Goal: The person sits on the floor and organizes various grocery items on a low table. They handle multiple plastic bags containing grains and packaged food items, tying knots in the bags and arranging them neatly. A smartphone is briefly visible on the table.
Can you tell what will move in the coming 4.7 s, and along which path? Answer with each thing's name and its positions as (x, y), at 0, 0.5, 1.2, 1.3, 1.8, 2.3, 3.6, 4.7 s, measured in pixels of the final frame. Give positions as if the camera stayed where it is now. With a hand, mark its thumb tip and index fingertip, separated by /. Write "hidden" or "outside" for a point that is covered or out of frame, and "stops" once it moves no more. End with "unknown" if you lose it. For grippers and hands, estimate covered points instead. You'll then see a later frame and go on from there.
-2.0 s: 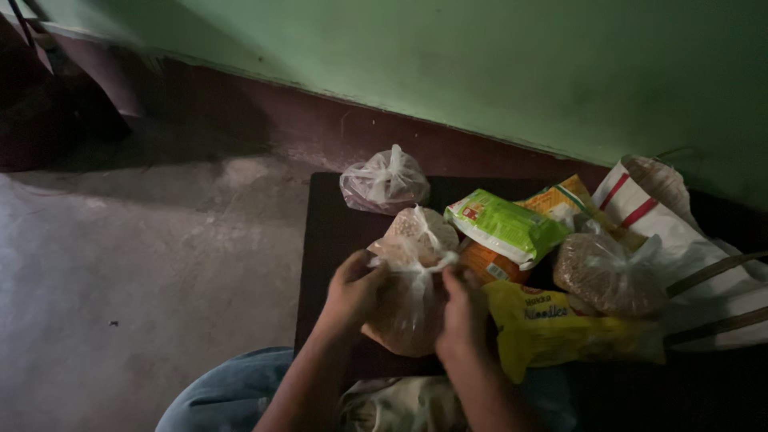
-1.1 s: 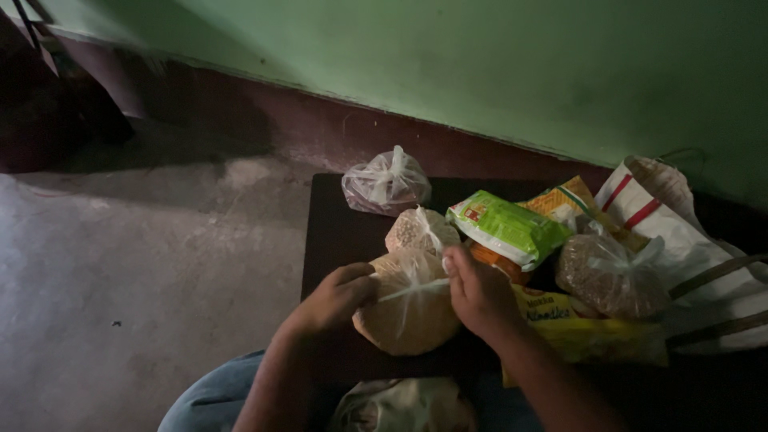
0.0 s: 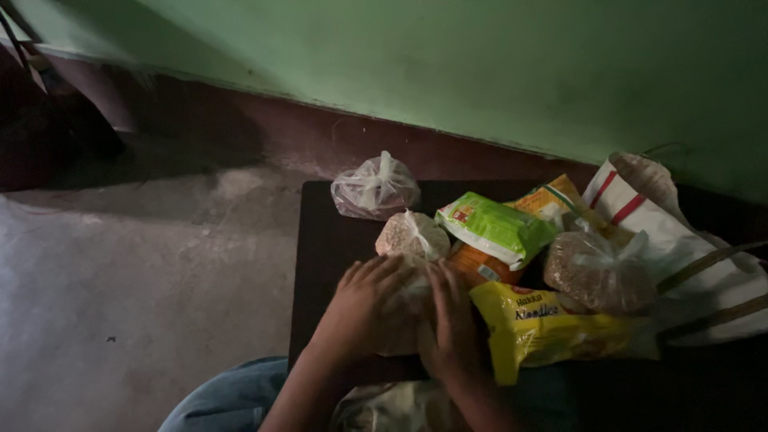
clear bag of yellow lentils: (406, 307) (405, 303) (400, 302) (401, 298) (398, 290) (394, 289) (391, 303) (389, 306)
left hand: (407, 312)/(413, 265) (404, 314)/(398, 249) (378, 353)/(376, 256) (379, 332)/(377, 257) (371, 316)/(367, 255) (373, 303)/(362, 256) (363, 295)/(363, 259) (330, 298)/(339, 277)
right hand: (419, 305)/(433, 266) (424, 295)/(436, 265) (422, 303)/(436, 264) (422, 313)/(437, 264) (406, 323)/(434, 264) (415, 303)/(429, 270) (421, 300)/(428, 266) (424, 306)/(438, 272)

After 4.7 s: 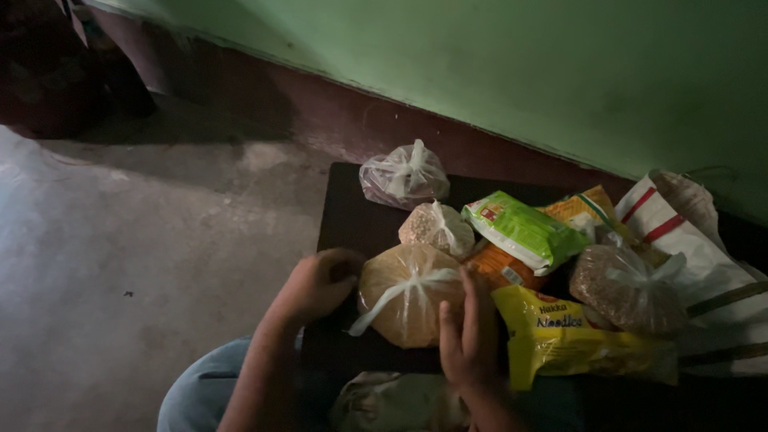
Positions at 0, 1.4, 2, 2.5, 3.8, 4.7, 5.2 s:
clear bag of yellow lentils: (410, 295) (413, 296) (409, 293) (410, 293) (413, 295) (431, 296) (432, 298)
left hand: (352, 281)/(361, 261) (362, 302)/(367, 261) (361, 303)/(366, 261) (361, 303)/(365, 261) (369, 277)/(373, 261) (433, 307)/(428, 260) (430, 309)/(426, 264)
right hand: (447, 299)/(463, 267) (465, 301)/(472, 268) (398, 344)/(442, 272) (412, 346)/(441, 271) (458, 305)/(455, 277) (460, 311)/(455, 278) (460, 312)/(455, 278)

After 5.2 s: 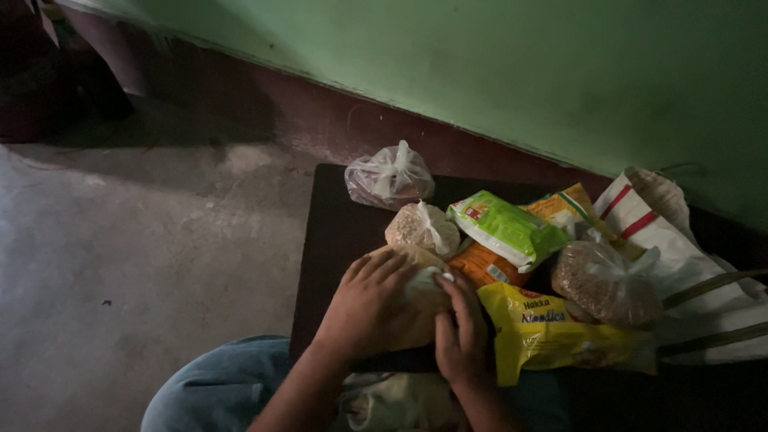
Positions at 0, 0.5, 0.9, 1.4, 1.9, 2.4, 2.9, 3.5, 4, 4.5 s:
clear bag of yellow lentils: (419, 298) (406, 299) (402, 298) stops
clear bag of dried red chilies: (389, 179) (389, 179) (389, 179) (389, 179) (380, 180) (331, 226) (336, 235) (339, 237) stops
left hand: (417, 309)/(411, 264) (389, 281)/(388, 254) (366, 261)/(365, 245) (319, 243)/(320, 232) (309, 241)/(312, 232) (323, 249)/(311, 214) (304, 252)/(309, 233) (335, 253)/(332, 239) (301, 255)/(308, 240) (297, 295)/(307, 294)
right hand: (447, 311)/(441, 277) (439, 308)/(439, 277) (434, 311)/(441, 276) (431, 227)/(438, 221) (398, 176)/(399, 167) (357, 214)/(354, 203) (368, 204)/(361, 198) (357, 225)/(373, 224) (400, 192)/(402, 195) (400, 236)/(403, 239)

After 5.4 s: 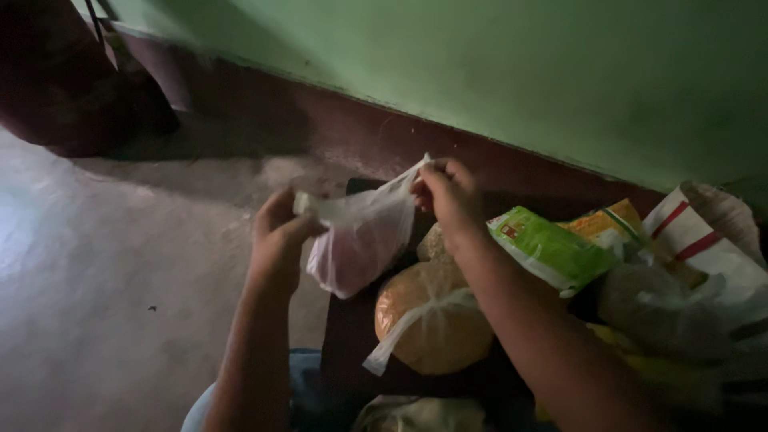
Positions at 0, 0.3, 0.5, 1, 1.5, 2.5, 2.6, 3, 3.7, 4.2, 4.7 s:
clear bag of dried red chilies: (360, 244) (374, 243) (378, 252) (376, 256) (364, 252) (374, 259) (372, 260) (367, 261) (372, 257) stops
left hand: (315, 223)/(320, 193) (331, 247)/(328, 244) (340, 283)/(344, 260) (336, 291)/(333, 256) (326, 239)/(328, 221) (376, 225)/(374, 227) (367, 220)/(365, 224) (370, 246)/(359, 235) (367, 246)/(366, 241) (366, 240)/(369, 244) (345, 263)/(334, 267)
right hand: (426, 165)/(421, 172) (441, 236)/(441, 251) (444, 274)/(446, 280) (445, 268)/(448, 274) (410, 233)/(410, 230) (388, 221)/(388, 216) (383, 231)/(385, 223) (392, 242)/(384, 220) (384, 216)/(389, 228) (405, 210)/(399, 222) (418, 206)/(430, 215)

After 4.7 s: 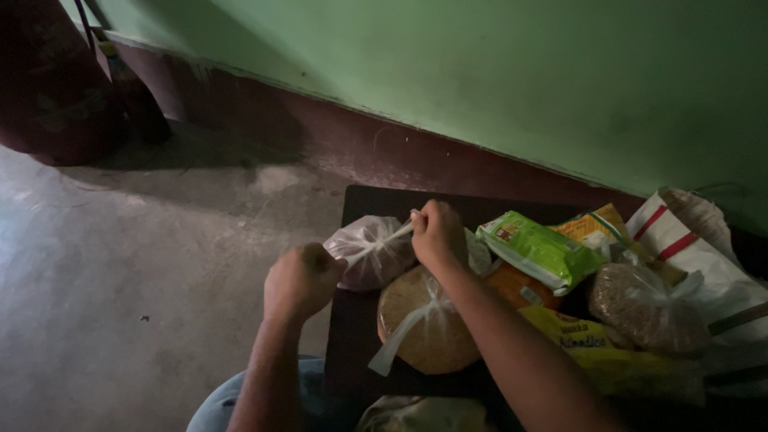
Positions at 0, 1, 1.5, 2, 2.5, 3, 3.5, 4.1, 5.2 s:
clear bag of dried red chilies: (371, 252) (398, 205) stops
left hand: (344, 264)/(333, 269) (349, 241)/(338, 243) (334, 229)/(338, 246) (375, 257)/(373, 267) (381, 251)/(372, 265) (378, 256)/(368, 255) (429, 305)/(424, 262) (513, 323)/(482, 270) (221, 321)/(191, 294)
right hand: (412, 210)/(423, 217) (447, 171)/(445, 183) (482, 229)/(492, 219) (463, 340)/(503, 298) (460, 335)/(489, 299) (472, 335)/(492, 311) (432, 349)/(433, 295) (464, 328)/(455, 302) (474, 309)/(493, 289)

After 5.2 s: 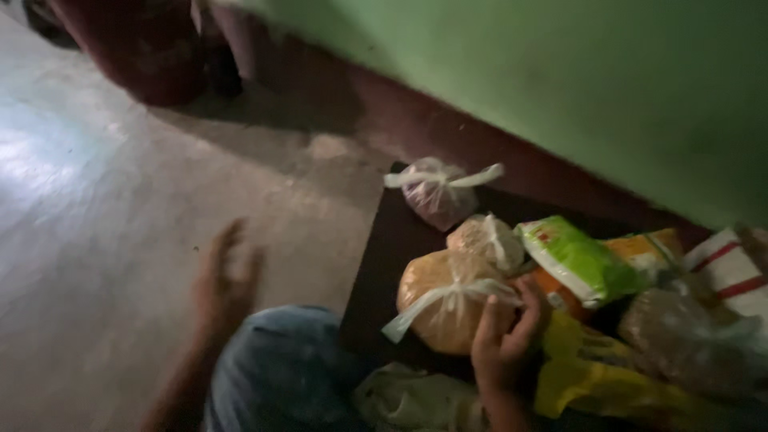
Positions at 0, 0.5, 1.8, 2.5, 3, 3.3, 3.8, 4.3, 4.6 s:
black smartphone: hidden hidden hidden hidden hidden (181, 374) (286, 246) (332, 278) (336, 270)
left hand: (259, 255)/(238, 226) (226, 414)/(167, 388) (167, 424)/(132, 405) outside outside (213, 376)/(175, 361) (302, 263)/(274, 231) (339, 277)/(323, 245) (350, 277)/(340, 245)
right hand: (496, 297)/(521, 282) (480, 303)/(505, 296) (477, 305)/(496, 292) (484, 301)/(495, 293) (485, 303)/(491, 297) (483, 304)/(489, 299) (483, 311)/(491, 307) (477, 323)/(485, 323) (476, 320)/(484, 319)

